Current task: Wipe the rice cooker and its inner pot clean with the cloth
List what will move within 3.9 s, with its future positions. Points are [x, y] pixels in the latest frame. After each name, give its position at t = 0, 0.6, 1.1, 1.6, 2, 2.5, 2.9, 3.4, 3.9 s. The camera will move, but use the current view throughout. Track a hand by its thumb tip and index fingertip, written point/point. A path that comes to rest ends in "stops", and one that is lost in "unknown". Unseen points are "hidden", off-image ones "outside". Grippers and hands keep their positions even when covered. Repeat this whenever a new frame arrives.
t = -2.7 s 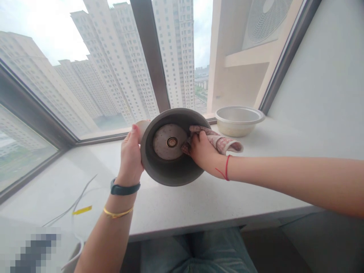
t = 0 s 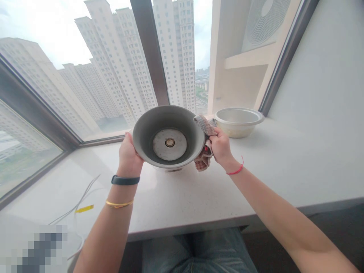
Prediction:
white rice cooker body: [169, 139] [179, 142] stops
pink patterned cloth: [205, 143] [208, 126] [209, 142] [175, 155] [193, 144] [204, 144] [212, 143] [201, 160] [203, 160]
right hand: [209, 137]/[204, 133] [206, 117]/[207, 117] [214, 136]/[207, 133] [174, 170]/[166, 159] [195, 159]/[186, 149] unknown

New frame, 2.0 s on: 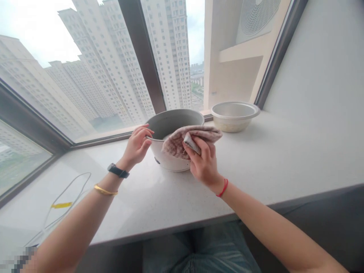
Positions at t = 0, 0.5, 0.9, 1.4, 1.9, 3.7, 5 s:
pink patterned cloth: [189, 141] [203, 140] [210, 139] [203, 156] [203, 158] [208, 151] [203, 132]
left hand: [151, 141]/[153, 140] [152, 132]/[154, 144] [182, 157]/[174, 143] [186, 146]/[168, 151] [192, 133]/[186, 132] [152, 153]/[151, 131] [173, 139]/[163, 141]

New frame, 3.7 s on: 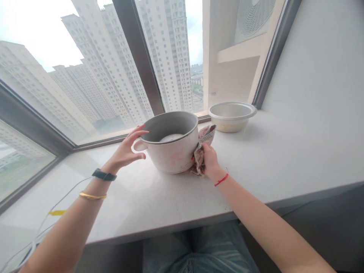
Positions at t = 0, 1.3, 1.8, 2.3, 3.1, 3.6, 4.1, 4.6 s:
white rice cooker body: [171, 142] [173, 138] [175, 139] [177, 135] [175, 141] stops
pink patterned cloth: [203, 150] [193, 133] [205, 130] hidden hidden [248, 164] [271, 153] [271, 153]
metal inner pot: [231, 117] [231, 117] [231, 117] [231, 117] [231, 117] [231, 117] [230, 116] [229, 72]
left hand: [149, 153]/[149, 132] [169, 139]/[160, 142] [175, 140]/[167, 143] [183, 141]/[172, 142] [153, 148]/[144, 135] [149, 155]/[143, 147] [150, 152]/[141, 141] [146, 166]/[138, 156]
right hand: [200, 143]/[198, 145] [187, 152]/[192, 133] [194, 139]/[201, 123] unknown

